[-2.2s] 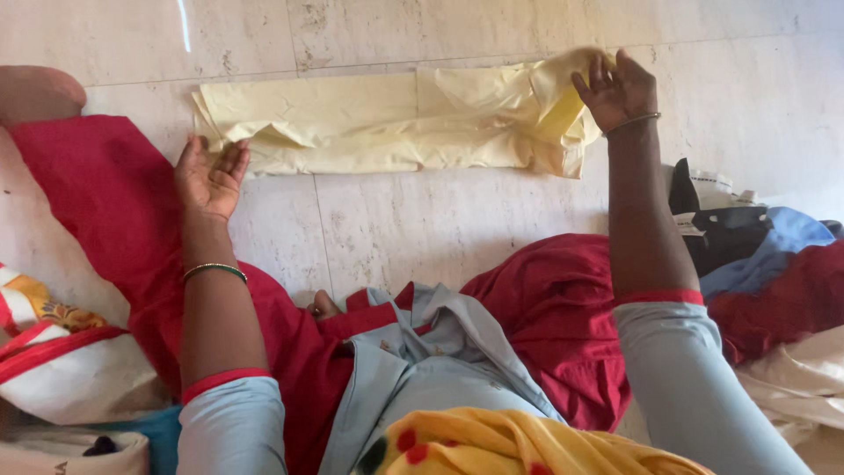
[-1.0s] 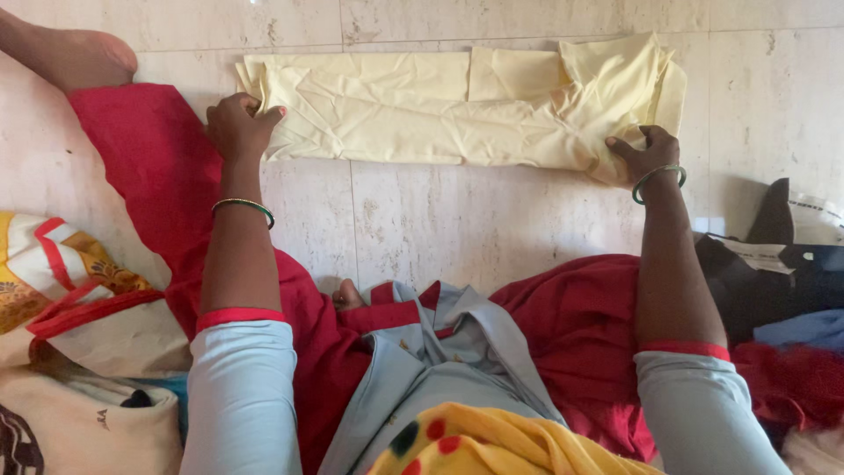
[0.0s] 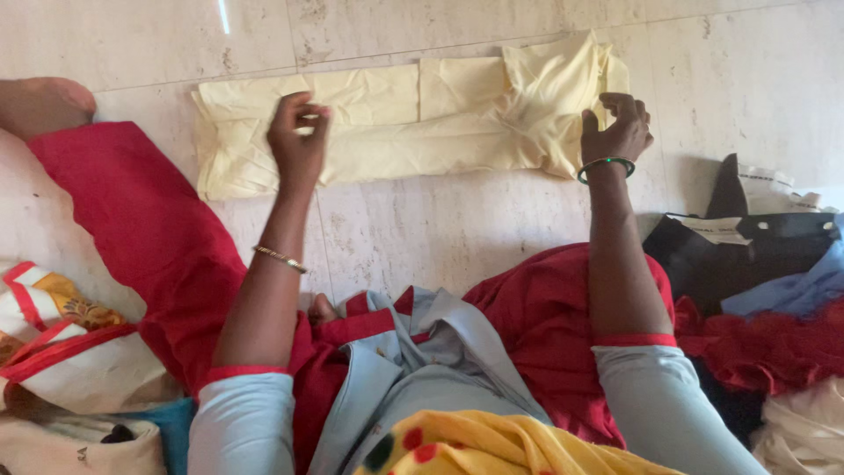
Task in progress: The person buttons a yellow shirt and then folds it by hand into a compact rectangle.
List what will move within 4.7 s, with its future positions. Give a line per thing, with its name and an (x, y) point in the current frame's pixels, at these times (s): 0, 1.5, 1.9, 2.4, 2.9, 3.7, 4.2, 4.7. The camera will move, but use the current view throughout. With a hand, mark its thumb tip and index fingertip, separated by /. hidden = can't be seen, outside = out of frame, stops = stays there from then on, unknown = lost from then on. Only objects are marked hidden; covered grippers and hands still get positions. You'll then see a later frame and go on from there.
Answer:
left hand: (329, 111)/(311, 96) (494, 126)/(494, 79) (486, 111)/(487, 95) (466, 115)/(482, 108) (435, 139)/(401, 119) (433, 121)/(409, 78) (413, 140)/(407, 109) (445, 156)/(440, 124)
right hand: (588, 118)/(604, 104) (570, 144)/(569, 134) (568, 135)/(578, 123) (558, 129)/(560, 119) (575, 112)/(568, 101) (554, 110)/(554, 100) (555, 111)/(566, 92) (560, 132)/(574, 113)

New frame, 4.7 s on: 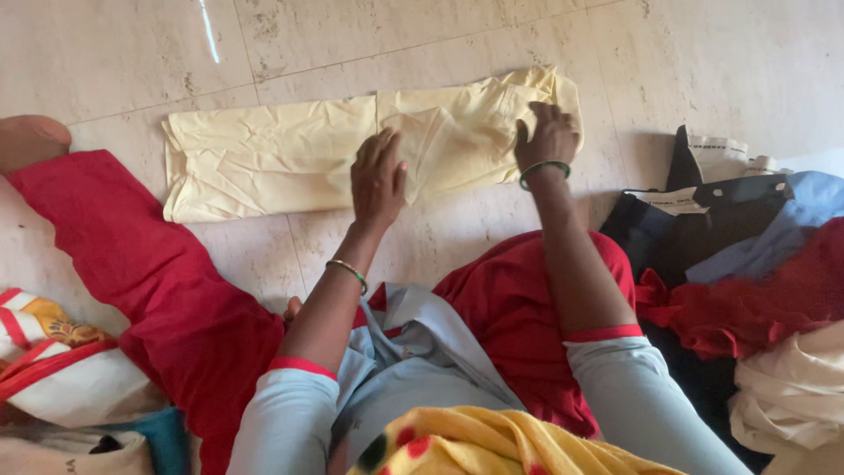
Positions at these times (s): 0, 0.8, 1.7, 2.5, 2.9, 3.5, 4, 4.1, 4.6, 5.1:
pale yellow button-up shirt: (372, 139) (369, 199) stops
left hand: (404, 165)/(395, 134) (349, 179)/(325, 143) (327, 187)/(308, 158) (225, 192)/(164, 182) (235, 199)/(196, 197) (280, 222)/(249, 193) (297, 234)/(260, 207) (321, 224)/(287, 195) (381, 218)/(356, 184) (241, 216)/(206, 189)
right hand: (518, 130)/(529, 110) (489, 134)/(514, 101) (498, 130)/(521, 97) (433, 172)/(442, 129) (438, 173)/(447, 131) (433, 189)/(443, 146) (413, 206)/(418, 166) (404, 209)/(408, 170) stops

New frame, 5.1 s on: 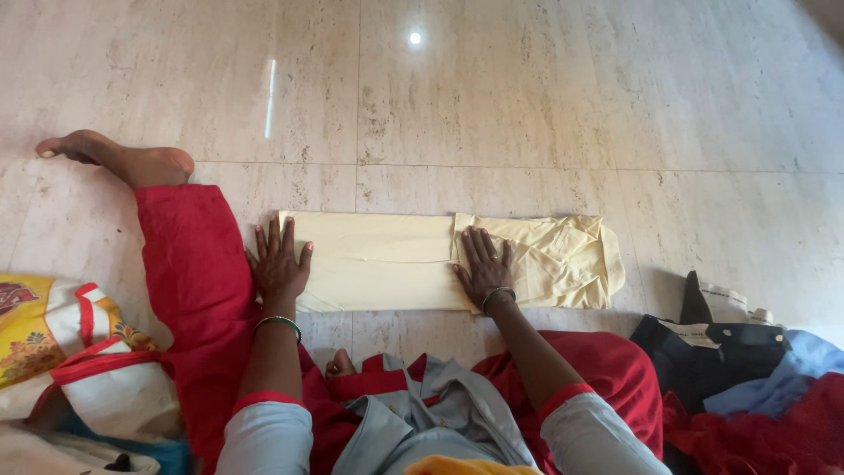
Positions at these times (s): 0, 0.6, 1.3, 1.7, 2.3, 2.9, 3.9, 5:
pale yellow button-up shirt: (443, 261) (443, 261) (443, 261) (443, 261) (443, 261) (440, 258) (406, 246) (494, 277)
left hand: (311, 244)/(288, 217) (432, 254)/(421, 222) (374, 233)/(352, 205) (400, 243)/(389, 214) (311, 235)/(270, 216) (304, 260)/(295, 254) (297, 247)/(280, 209) (440, 357)/(449, 343)
right hand: (455, 265)/(466, 232) (457, 256)/(467, 221) (456, 258)/(466, 223) (456, 255)/(466, 220) (456, 258)/(466, 224) (460, 261)/(470, 227) (342, 254)/(350, 217) (430, 262)/(428, 225)

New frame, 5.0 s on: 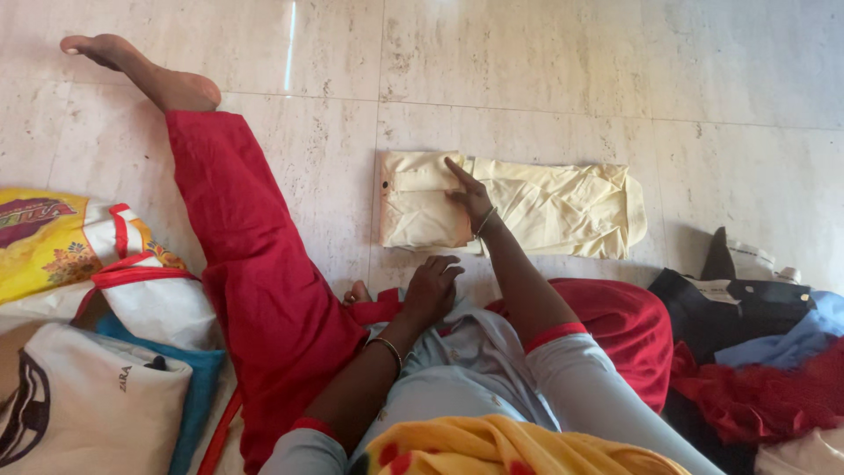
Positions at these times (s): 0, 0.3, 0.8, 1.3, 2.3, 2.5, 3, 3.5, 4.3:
pale yellow button-up shirt: (512, 206) (532, 210) (526, 215) (530, 218) (521, 219) stops
left hand: (450, 286)/(459, 273) (461, 299)/(459, 260) (452, 288)/(439, 252) (445, 285)/(429, 256) (447, 285)/(427, 255) (447, 285)/(426, 254) (425, 259)/(415, 265) (463, 269)/(460, 226) (440, 208)/(431, 176)
right hand: (447, 198)/(448, 161) (488, 206)/(491, 168) (493, 212)/(497, 180) (499, 214)/(499, 185) (451, 203)/(470, 173) (487, 201)/(510, 174) (460, 207)/(483, 181) (501, 187)/(518, 163) (473, 197)/(494, 169)

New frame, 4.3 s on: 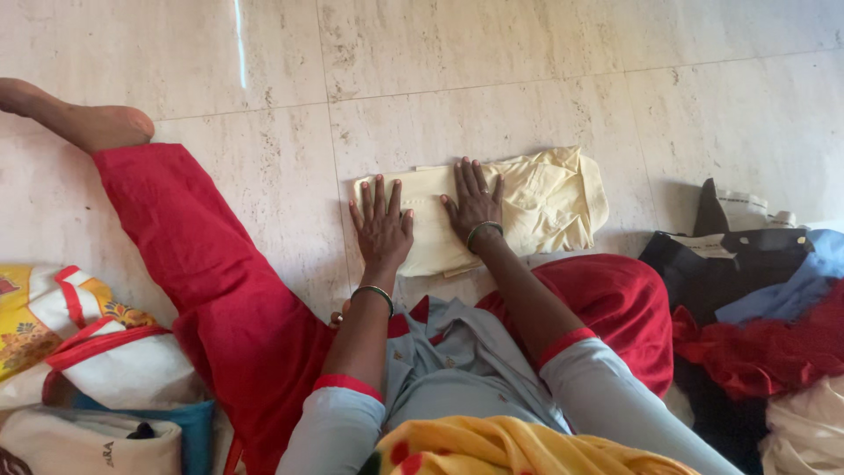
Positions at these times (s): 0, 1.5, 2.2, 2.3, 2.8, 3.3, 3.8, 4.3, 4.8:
pale yellow button-up shirt: (480, 211) (467, 202) (469, 202) (469, 203) (474, 214) (470, 223) (473, 230) stops
left hand: (410, 212)/(396, 180) (428, 159)/(416, 167) (427, 167)/(411, 173) (427, 169)/(410, 167) (436, 275)/(436, 251) (431, 259)/(428, 259) (433, 264)/(429, 261) (435, 269)/(433, 266) (441, 282)/(439, 270)
right hand: (442, 195)/(459, 161) (458, 307)/(444, 261) (462, 303)/(445, 265) (462, 301)/(444, 263) (465, 303)/(446, 263) (473, 296)/(450, 270) (452, 281)/(453, 270) (446, 260)/(452, 251) (462, 261)/(455, 252)

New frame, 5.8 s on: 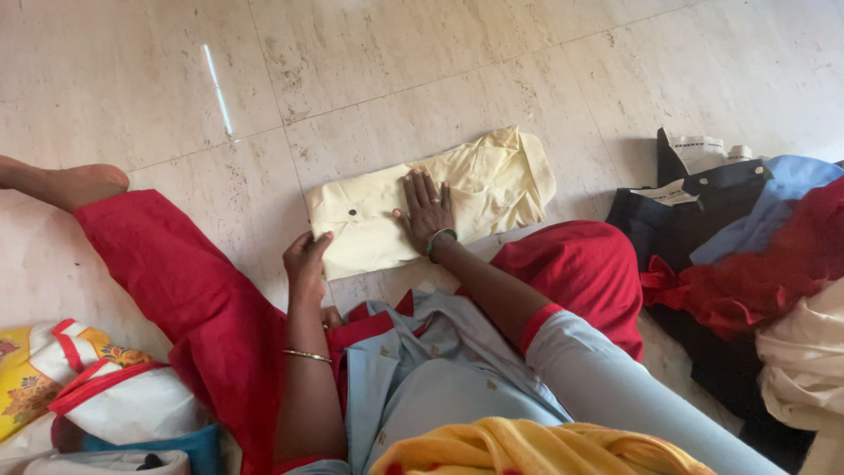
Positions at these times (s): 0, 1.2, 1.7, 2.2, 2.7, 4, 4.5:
pale yellow button-up shirt: (430, 205) (411, 187) (393, 221) (392, 218) (386, 205) (383, 214) (383, 214)
left hand: (332, 233)/(328, 228) (447, 223)/(437, 191) (334, 204)/(342, 196) (344, 208)/(333, 212) (334, 189)/(330, 190) (445, 276)/(430, 232) (450, 276)/(437, 238)
right hand: (393, 209)/(409, 175) (451, 155)/(467, 143) (440, 159)/(428, 166) (423, 180)/(435, 169) (409, 155)/(405, 155) (398, 263)/(405, 226) (398, 206)/(414, 166)

